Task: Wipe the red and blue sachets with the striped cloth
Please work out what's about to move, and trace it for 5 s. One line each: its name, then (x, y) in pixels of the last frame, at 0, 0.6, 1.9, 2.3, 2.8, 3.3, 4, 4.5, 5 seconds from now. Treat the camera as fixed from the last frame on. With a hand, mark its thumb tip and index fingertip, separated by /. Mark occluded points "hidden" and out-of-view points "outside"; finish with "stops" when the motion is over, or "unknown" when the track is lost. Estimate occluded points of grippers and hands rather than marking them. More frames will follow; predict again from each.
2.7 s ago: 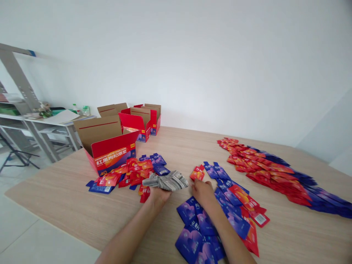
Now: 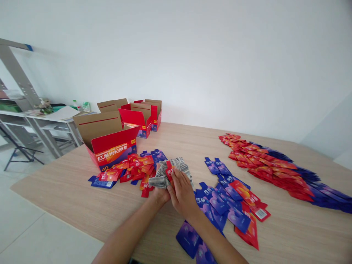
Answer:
grey striped cloth: (166, 173) (167, 177) (162, 169) (169, 178) (171, 181) (173, 184) (166, 176) (171, 180) (164, 173)
red sachet: (170, 174) (174, 178) (174, 184) (179, 175) (182, 169) (188, 167) (180, 169) (187, 167) (181, 170)
left hand: (165, 167)/(170, 164) (166, 165)/(173, 165) (161, 165)/(167, 161) (169, 166)/(180, 163) unknown
right hand: (169, 187)/(170, 171) (166, 195)/(171, 169) (176, 193)/(167, 175) (171, 189)/(176, 167) (181, 178)/(178, 164) (185, 173)/(184, 163) (181, 177)/(177, 165) (185, 174)/(182, 163) (180, 177)/(176, 168)

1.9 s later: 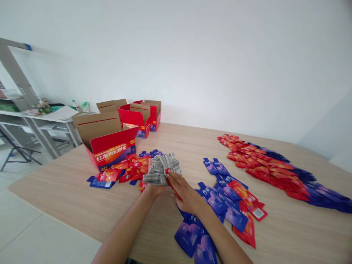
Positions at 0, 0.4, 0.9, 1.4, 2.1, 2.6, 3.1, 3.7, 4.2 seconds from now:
grey striped cloth: (161, 169) (168, 178) (169, 181) (171, 184) (165, 176) (170, 180) (163, 173) (168, 179) (166, 175)
red sachet: (173, 184) (178, 175) (181, 169) (187, 167) (178, 169) (186, 167) (180, 170) (178, 172) (168, 173)
left hand: (160, 165)/(166, 161) (168, 166)/(179, 163) unknown
right hand: (175, 193)/(166, 175) (169, 189)/(175, 167) (180, 178)/(176, 164) (183, 173)/(183, 163) (179, 177)/(175, 165) (183, 174)/(180, 163) (179, 177)/(175, 168) (178, 179)/(181, 164) (176, 186)/(167, 172)

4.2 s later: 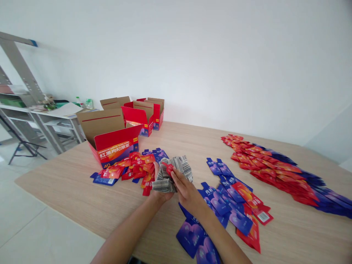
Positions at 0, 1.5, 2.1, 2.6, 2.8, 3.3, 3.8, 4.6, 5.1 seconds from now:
grey striped cloth: (169, 174) (171, 179) (167, 175) (168, 176) (173, 183) (174, 183) (174, 183) (167, 173) (166, 176)
red sachet: (171, 172) (179, 169) (175, 170) (178, 170) (189, 167) (189, 165) (189, 170) (179, 175) (179, 177)
left hand: (156, 163)/(168, 168) (166, 164)/(178, 167) (160, 163)/(171, 164) (163, 161)/(177, 163) (167, 163)/(182, 166) (165, 164)/(179, 166) (165, 163)/(186, 165) (157, 159)/(177, 159) (161, 158)/(179, 156)
right hand: (179, 185)/(171, 171) (182, 178)/(181, 166) (176, 183)/(173, 169) (179, 180)/(172, 170) (185, 175)/(182, 164) (188, 172)/(187, 161) (191, 170)/(188, 162) (172, 189)/(177, 168) (179, 189)/(175, 169)

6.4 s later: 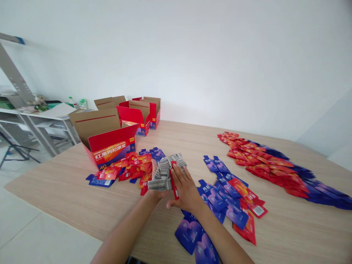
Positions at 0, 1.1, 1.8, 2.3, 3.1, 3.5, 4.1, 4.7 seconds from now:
grey striped cloth: (164, 174) (159, 170) (164, 172) (173, 178) (172, 183) (167, 176) stops
red sachet: (174, 180) (169, 163) (164, 163) (158, 160) stops
blue sachet: (211, 165) (209, 163) (203, 170) (199, 172) (184, 168) (181, 170) (184, 168) (179, 170)
left hand: (157, 160)/(172, 157) (153, 156)/(165, 151) (151, 162)/(160, 154) (161, 164)/(170, 163) (169, 165)/(178, 168) (160, 161)/(173, 161) (165, 162)/(177, 165) (163, 161)/(177, 161)
right hand: (163, 203)/(169, 170) (202, 164)/(206, 158) (198, 172)/(202, 173) (198, 177)/(204, 168) (182, 170)/(187, 160) (180, 173)/(178, 164) (180, 174)/(181, 162) (177, 183)/(175, 166)

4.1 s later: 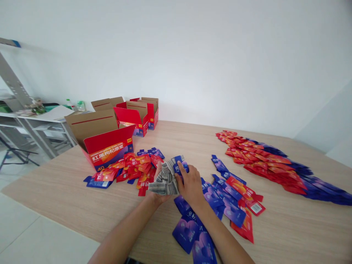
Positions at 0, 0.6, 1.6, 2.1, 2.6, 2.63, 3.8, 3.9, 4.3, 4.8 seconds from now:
blue sachet: (181, 168) (177, 170) (171, 178) (173, 170) (183, 166) (182, 166) (179, 165) (179, 165) (177, 167) (180, 165)
left hand: (162, 163)/(174, 165) (160, 161)/(173, 161) (158, 161)/(169, 165) (162, 163)/(173, 169) (160, 162)/(175, 165) (159, 162)/(175, 164) (160, 161)/(174, 165) (159, 161)/(174, 165) (154, 160)/(170, 160) (163, 161)/(175, 167)
right hand: (177, 174)/(178, 162) (174, 183)/(172, 166) (168, 197)/(170, 171) (171, 185)/(170, 170) (187, 170)/(184, 164) (187, 169)/(184, 164) (180, 172)/(178, 164) (180, 172)/(178, 164) (179, 175)/(174, 166) (181, 172)/(178, 164)

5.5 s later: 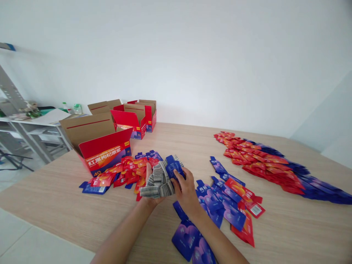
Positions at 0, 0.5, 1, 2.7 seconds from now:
grey striped cloth: (159, 181) (167, 186) (155, 172) (162, 186)
blue sachet: (175, 169) (172, 174) (164, 185) (174, 180)
left hand: (154, 163)/(166, 165) (163, 171)/(174, 169) (147, 161)/(160, 157) (170, 170)/(177, 170)
right hand: (175, 180)/(173, 170) (171, 185)/(171, 169) (166, 195)/(158, 181) (168, 191)/(174, 167)

